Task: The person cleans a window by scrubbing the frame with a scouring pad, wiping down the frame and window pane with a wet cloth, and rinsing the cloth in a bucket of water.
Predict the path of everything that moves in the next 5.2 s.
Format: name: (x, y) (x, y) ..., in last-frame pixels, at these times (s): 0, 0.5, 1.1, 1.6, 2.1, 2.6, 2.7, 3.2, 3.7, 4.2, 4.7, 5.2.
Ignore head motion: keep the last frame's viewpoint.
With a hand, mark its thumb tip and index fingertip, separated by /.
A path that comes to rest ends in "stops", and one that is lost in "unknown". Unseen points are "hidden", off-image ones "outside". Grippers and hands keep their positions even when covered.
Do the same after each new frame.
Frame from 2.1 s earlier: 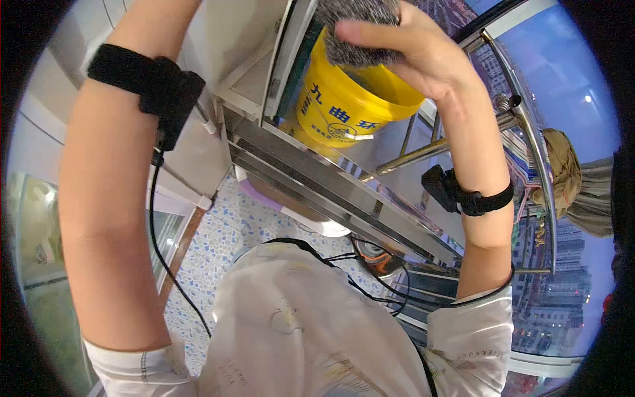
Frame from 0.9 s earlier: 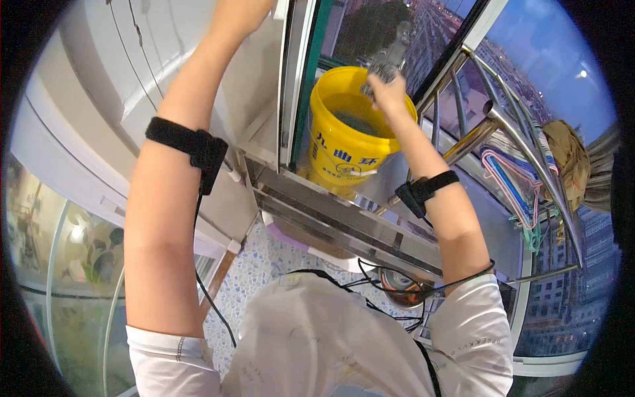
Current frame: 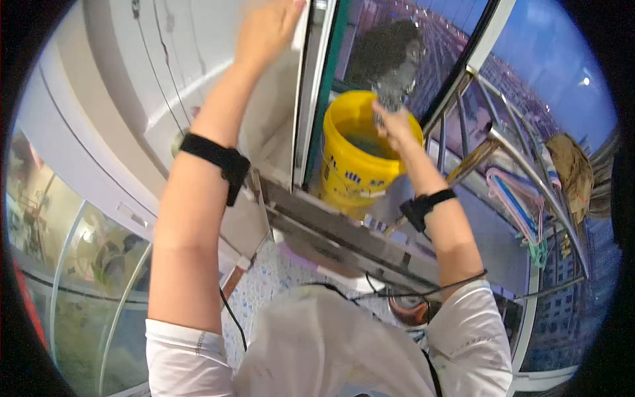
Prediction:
steel wool scouring pad: (385, 111) outside hidden hidden hidden hidden hidden hidden hidden hidden hidden hidden
right hand: (373, 100)/(379, 101) outside unknown

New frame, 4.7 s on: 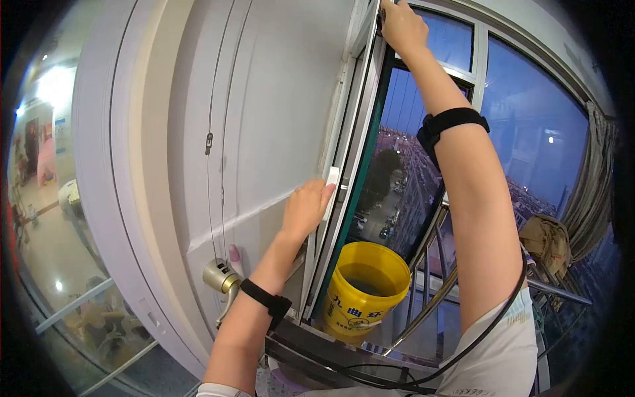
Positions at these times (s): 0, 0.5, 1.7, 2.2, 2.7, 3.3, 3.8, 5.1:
steel wool scouring pad: (383, 16) (384, 19) (391, 22) (398, 22) (405, 22) (379, 13) (419, 38) outside
right hand: (388, 17)/(389, 13) (392, 19)/(391, 11) (392, 20)/(395, 11) (387, 9)/(389, 8) (407, 29)/(411, 24) (387, 15)/(386, 14) (422, 35)/(423, 27) outside

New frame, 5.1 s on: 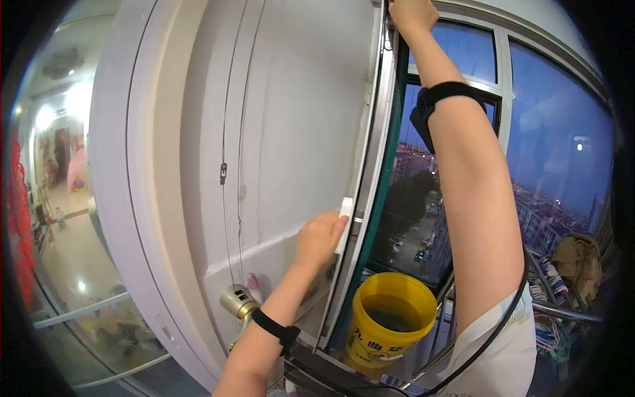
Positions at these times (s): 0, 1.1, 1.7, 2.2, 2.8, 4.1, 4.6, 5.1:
steel wool scouring pad: (391, 12) (409, 72) (403, 32) (402, 9) (399, 106) hidden hidden (366, 250)
right hand: outside (409, 75)/(413, 54) (413, 32)/(411, 26) (411, 5)/(410, 3) (408, 100)/(405, 97) unknown

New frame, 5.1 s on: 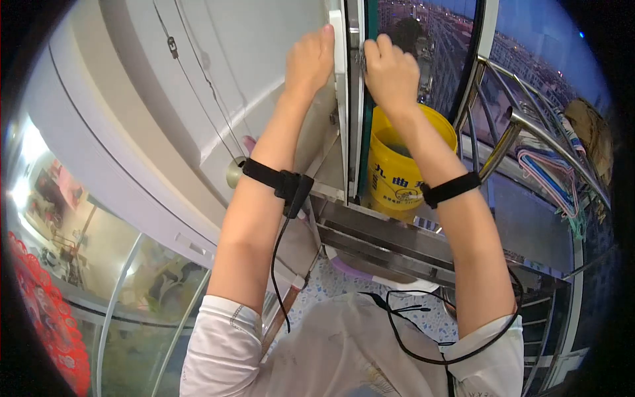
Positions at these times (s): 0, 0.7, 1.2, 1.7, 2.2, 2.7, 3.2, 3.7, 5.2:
steel wool scouring pad: (364, 64) (352, 183) (353, 204) (414, 167) (416, 146) (408, 153) (410, 152) (412, 155) hidden
left hand: (331, 26)/(327, 42) (337, 33)/(321, 45) (335, 34)/(321, 43) (330, 32)/(316, 43) (324, 34)/(314, 44) (325, 29)/(312, 42) (335, 39)/(323, 24) (487, 238)/(508, 255) (391, 159)/(399, 142)
right hand: (371, 55)/(372, 54) (358, 184)/(358, 182) (354, 208)/(357, 198) (407, 167)/(414, 151) (414, 147)/(420, 130) (411, 159)/(414, 155) (413, 154)/(415, 149) (413, 152)/(415, 149) (412, 147)/(416, 152)

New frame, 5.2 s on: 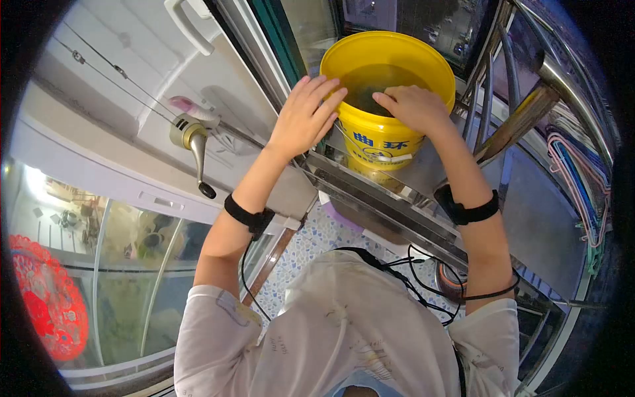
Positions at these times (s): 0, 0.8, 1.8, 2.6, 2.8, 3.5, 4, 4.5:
green cloth: hidden hidden hidden (377, 60) (379, 47) (383, 48) (375, 62) (365, 73)
left hand: (335, 110)/(343, 86) (354, 119)/(351, 102) (347, 121)/(348, 99) (347, 103)/(346, 74) (374, 78)/(360, 39) (384, 68)/(380, 57) (381, 75)/(376, 59) (368, 78)/(374, 64)
right hand: (375, 94)/(390, 100) (376, 131)/(377, 124) (379, 137)/(383, 135) (393, 28)/(389, 27) (398, 2)/(389, 6) outside outside (367, 22)/(360, 8)

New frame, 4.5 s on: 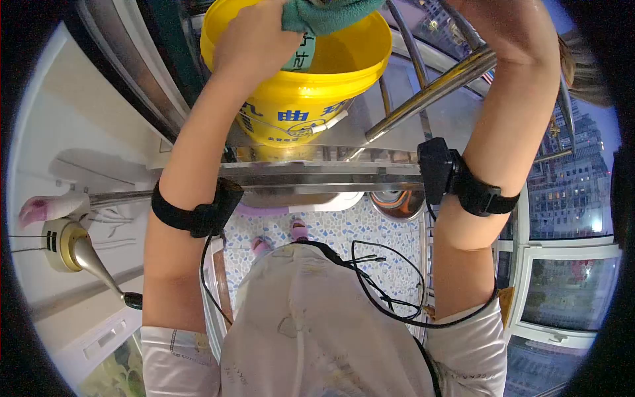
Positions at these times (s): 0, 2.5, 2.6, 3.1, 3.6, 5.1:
left hand: (293, 30)/(292, 11) (459, 222)/(493, 147) (465, 231)/(486, 166) (481, 220)/(484, 137) (478, 223)/(483, 172) unknown

